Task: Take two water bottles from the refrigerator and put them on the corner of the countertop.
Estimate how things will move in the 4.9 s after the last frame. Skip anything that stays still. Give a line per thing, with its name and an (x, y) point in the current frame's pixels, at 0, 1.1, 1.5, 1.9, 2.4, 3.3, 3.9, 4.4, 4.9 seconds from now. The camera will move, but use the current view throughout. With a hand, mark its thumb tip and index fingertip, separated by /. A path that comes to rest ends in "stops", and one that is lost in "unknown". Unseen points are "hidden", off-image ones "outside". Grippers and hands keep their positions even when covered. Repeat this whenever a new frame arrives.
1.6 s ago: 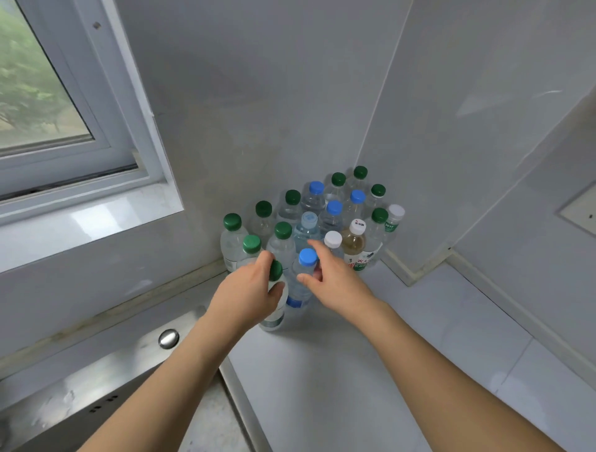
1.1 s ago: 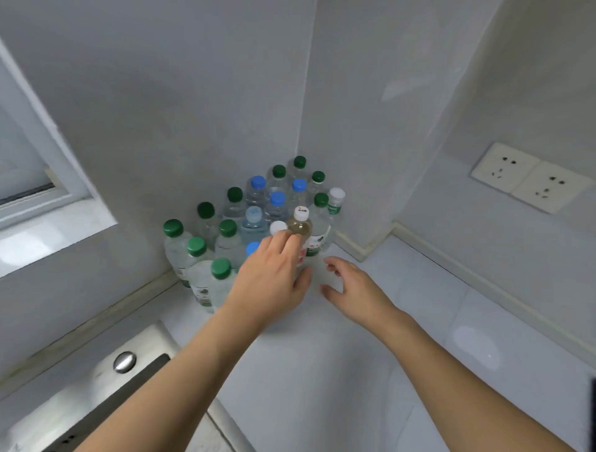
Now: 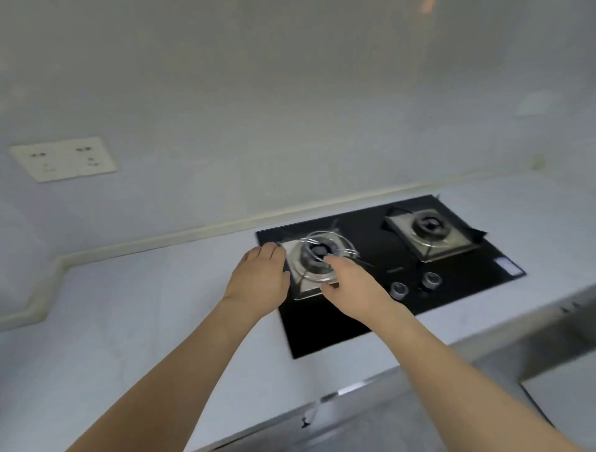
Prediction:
left hand: (288, 268)/(284, 247) outside outside outside outside outside outside outside outside
right hand: (324, 283)/(325, 259) outside outside outside outside outside outside outside outside

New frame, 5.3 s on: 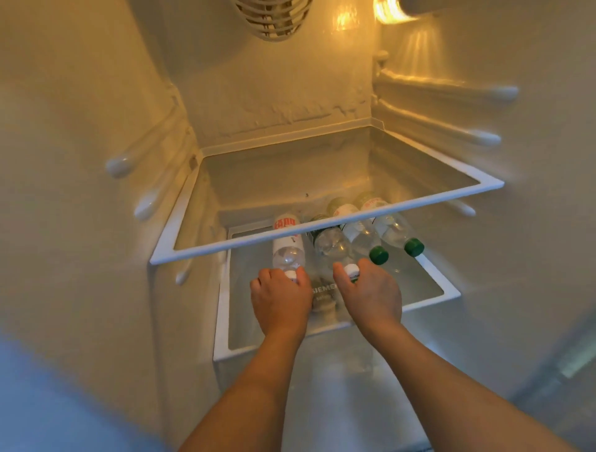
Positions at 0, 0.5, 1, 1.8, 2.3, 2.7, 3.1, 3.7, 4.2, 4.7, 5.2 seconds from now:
white-capped bottle with white and red label: (288, 246) (270, 288) (275, 367) outside hidden hidden hidden hidden hidden hidden hidden
white-capped water bottle with dark green label: (332, 243) (370, 297) (384, 364) outside hidden hidden hidden hidden hidden hidden hidden
left hand: (297, 265)/(278, 270) (254, 297)/(266, 314) (240, 288)/(221, 329) outside unknown
right hand: (339, 261)/(353, 280) (407, 259)/(404, 289) (363, 243)/(399, 273) outside unknown

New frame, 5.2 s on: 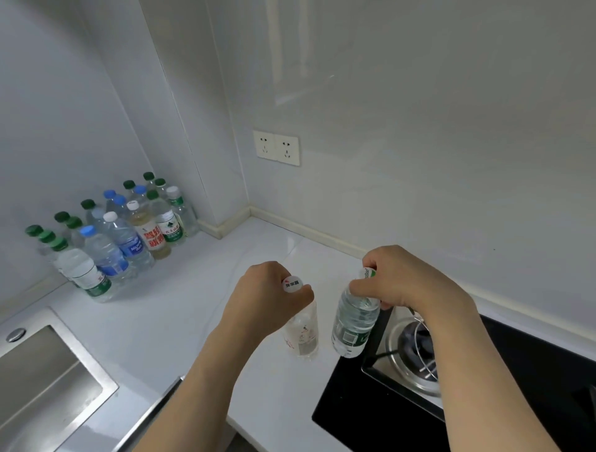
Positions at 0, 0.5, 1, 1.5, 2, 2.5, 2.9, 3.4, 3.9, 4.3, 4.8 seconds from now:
white-capped bottle with white and red label: (301, 325) (261, 279) (183, 245) (161, 237) (170, 217) (171, 207) (171, 207) (164, 217) (164, 217) (164, 217) hidden
white-capped water bottle with dark green label: (355, 319) (306, 272) (219, 241) (192, 227) (187, 208) (187, 207) (190, 208) (189, 209) (189, 209) (189, 209) hidden
left hand: (302, 287)/(282, 291) (264, 248)/(249, 255) (189, 221)/(179, 228) (164, 219)/(153, 224) (172, 202)/(166, 205) (171, 198)/(166, 196) (173, 199)/(167, 196) (172, 196)/(169, 182) (223, 208)/(226, 193) (283, 220)/(291, 203) (411, 299)/(428, 274)
right hand: (353, 286)/(378, 280) (301, 249)/(316, 241) (216, 220)/(227, 212) (188, 208)/(197, 204) (178, 198)/(185, 192) (181, 196)/(184, 190) (179, 200)/(185, 194) (192, 201)/(205, 188) (235, 215)/(250, 199) (297, 236)/(315, 222) (434, 342)/(458, 321)

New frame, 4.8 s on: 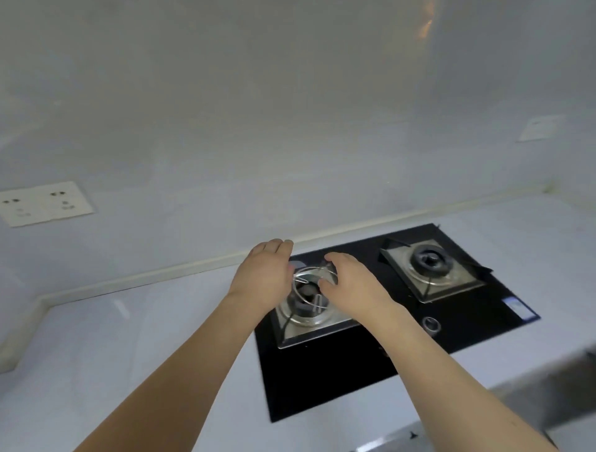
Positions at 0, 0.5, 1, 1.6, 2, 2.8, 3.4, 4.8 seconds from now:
left hand: (292, 261)/(290, 236) (510, 293)/(506, 266) outside outside outside outside outside outside
right hand: (322, 278)/(324, 254) (548, 326)/(546, 293) outside outside outside outside outside outside

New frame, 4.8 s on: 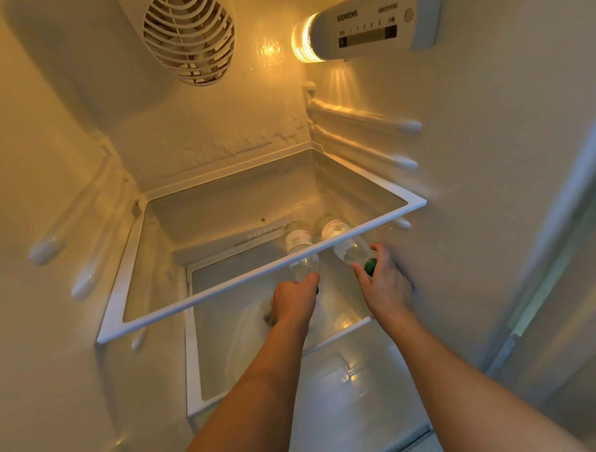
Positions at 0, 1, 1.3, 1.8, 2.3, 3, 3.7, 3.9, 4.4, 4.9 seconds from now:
green-capped water bottle with white and green label: (302, 253) (300, 353) outside outside hidden hidden hidden hidden hidden hidden
green-capped water bottle with white and green label: (347, 242) (390, 326) (382, 427) outside hidden hidden hidden hidden hidden hidden
left hand: (318, 275)/(318, 293) (279, 366)/(269, 399) outside outside unknown
right hand: (356, 259)/(371, 246) (424, 321)/(423, 323) (416, 379)/(439, 397) outside unknown

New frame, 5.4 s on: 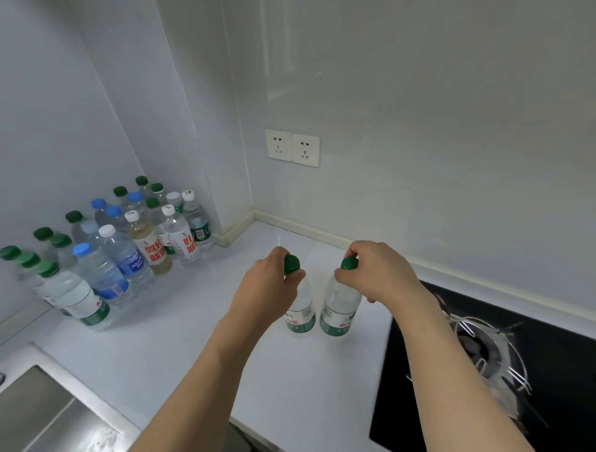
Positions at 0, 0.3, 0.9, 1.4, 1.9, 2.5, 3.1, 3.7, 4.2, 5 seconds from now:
green-capped water bottle with white and green label: (299, 301) (240, 283) (159, 272) (157, 262) (154, 260) (144, 269) (144, 269) hidden hidden hidden
green-capped water bottle with white and green label: (340, 302) (283, 282) (191, 263) (174, 255) (172, 253) (162, 247) (162, 247) hidden hidden hidden
left hand: (299, 265)/(287, 262) (232, 247)/(224, 244) (139, 239)/(134, 234) (137, 242)/(132, 237) (134, 242)/(127, 235) (176, 243)/(174, 224) (318, 255)/(317, 236) (566, 406)/(566, 357) unknown
right hand: (340, 271)/(349, 268) (272, 248)/(278, 245) (169, 233)/(175, 229) (146, 227)/(153, 223) (143, 230)/(146, 221) (198, 237)/(205, 215) (344, 275)/(359, 254) outside unknown

